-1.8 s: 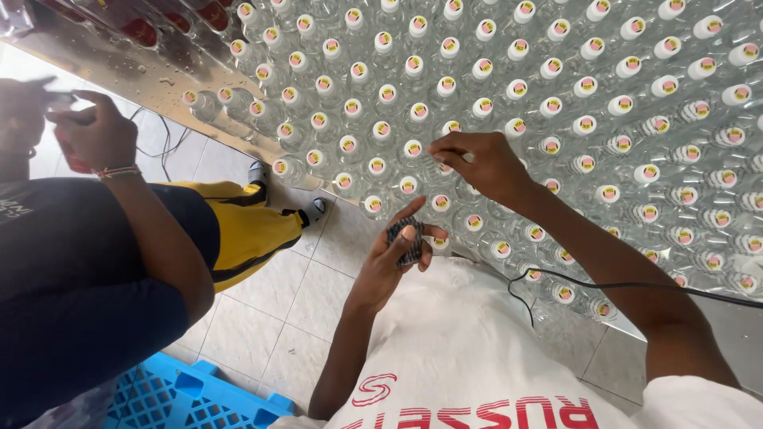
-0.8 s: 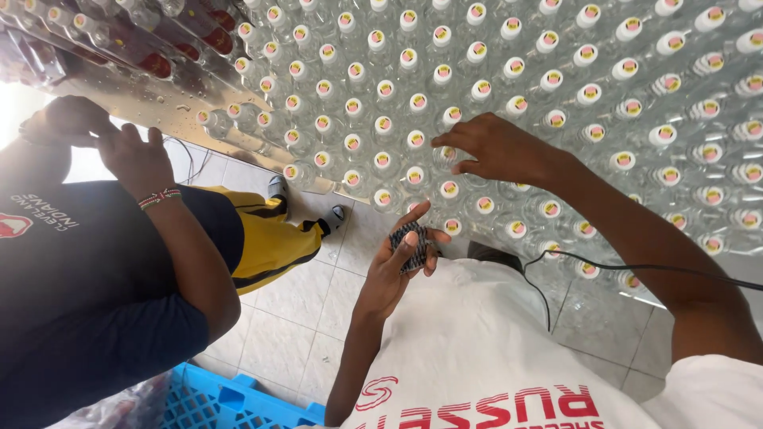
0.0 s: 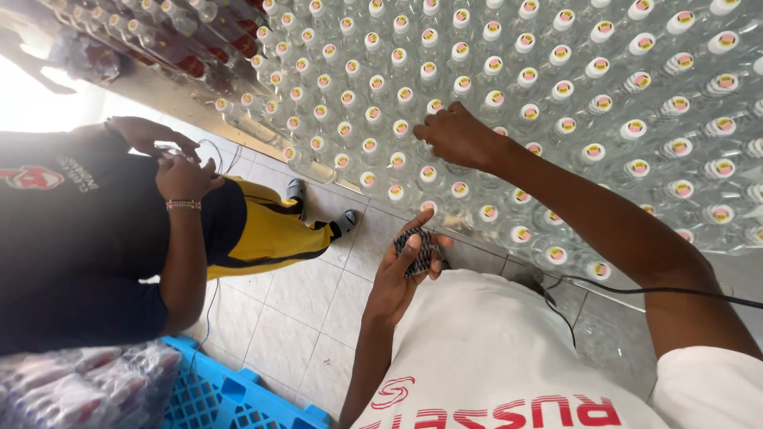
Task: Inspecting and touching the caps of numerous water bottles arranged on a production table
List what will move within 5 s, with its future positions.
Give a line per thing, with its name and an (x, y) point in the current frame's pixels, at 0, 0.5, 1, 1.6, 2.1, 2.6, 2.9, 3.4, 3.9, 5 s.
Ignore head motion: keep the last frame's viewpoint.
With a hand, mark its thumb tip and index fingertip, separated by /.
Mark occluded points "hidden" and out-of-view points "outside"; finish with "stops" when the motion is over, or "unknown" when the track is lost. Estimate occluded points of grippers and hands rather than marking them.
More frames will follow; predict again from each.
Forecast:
stack of black-printed clear cap seals: (414, 251) (626, 300) outside (743, 204) outside outside outside outside (691, 241) (725, 237)
left hand: (416, 237)/(430, 212) (628, 284)/(628, 254) outside outside/(738, 165) outside outside/(760, 174) outside outside (715, 220)/(689, 195) (756, 216)/(733, 190)
right hand: (439, 151)/(425, 137) (709, 308)/(672, 263) outside outside outside outside outside outside outside outside

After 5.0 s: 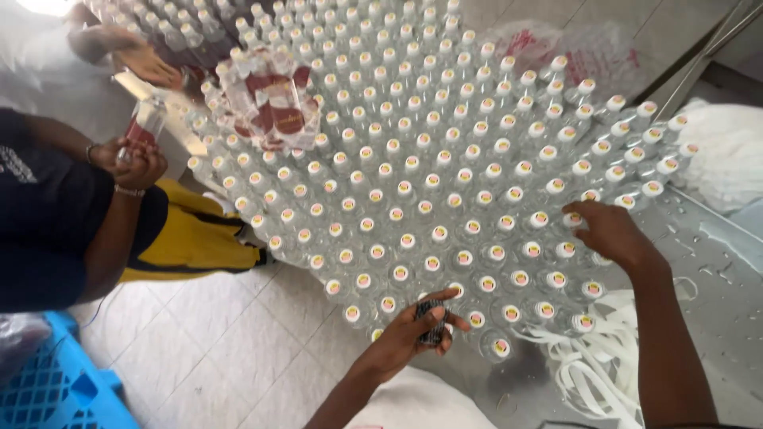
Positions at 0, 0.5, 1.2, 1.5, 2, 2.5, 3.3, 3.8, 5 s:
stack of black-printed clear cap seals: (430, 323) (460, 351) (441, 325) (424, 305) (427, 297) (429, 300) (488, 352) (466, 307) (487, 310)
clear printed cap seal: hidden hidden (541, 216) (537, 199) (538, 219) (540, 221) hidden hidden hidden
left hand: (440, 309)/(458, 292) (476, 343)/(491, 320) (451, 310)/(465, 293) (431, 290)/(445, 276) (434, 280)/(453, 272) (439, 284)/(458, 273) (511, 346)/(531, 338) (479, 296)/(496, 285) (501, 297)/(510, 279)
right hand: (578, 235)/(565, 213) (467, 350)/(469, 329) (549, 220)/(551, 213) (536, 200)/(534, 198) (543, 228)/(546, 228) (545, 230)/(539, 214) (503, 353)/(505, 336) (635, 216)/(644, 206) (511, 312)/(516, 288)

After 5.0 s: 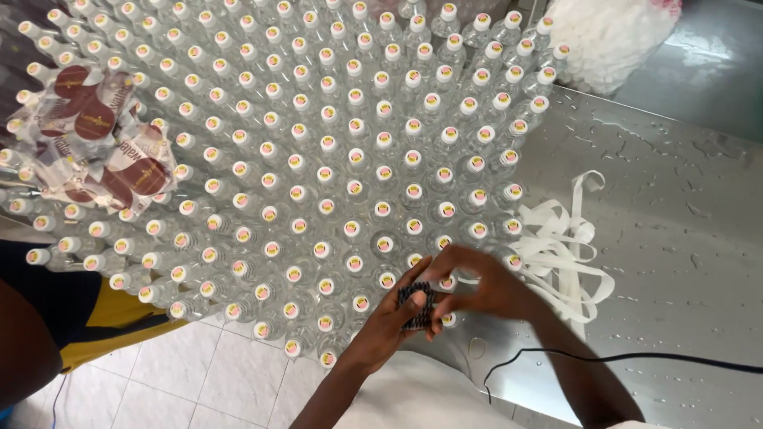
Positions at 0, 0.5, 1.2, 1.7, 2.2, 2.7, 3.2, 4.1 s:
stack of black-printed clear cap seals: (416, 306) (419, 324) (376, 303) (378, 307) (384, 308) (418, 338) (429, 359) (374, 289)
clear printed cap seal: hidden (527, 230) (546, 88) (529, 105) (506, 135) (506, 135) (506, 135) hidden
left hand: (422, 294)/(431, 260) (431, 312)/(443, 281) (378, 286)/(391, 263) (379, 290)/(397, 267) (386, 297)/(400, 266) (429, 339)/(443, 293) (443, 352)/(465, 324) (375, 273)/(393, 256)
right hand: (440, 298)/(438, 272) (506, 217)/(509, 209) (538, 105)/(541, 94) (538, 114)/(541, 86) (537, 142)/(531, 133) (445, 324)/(437, 295) (461, 340)/(456, 316) (482, 136)/(487, 130)

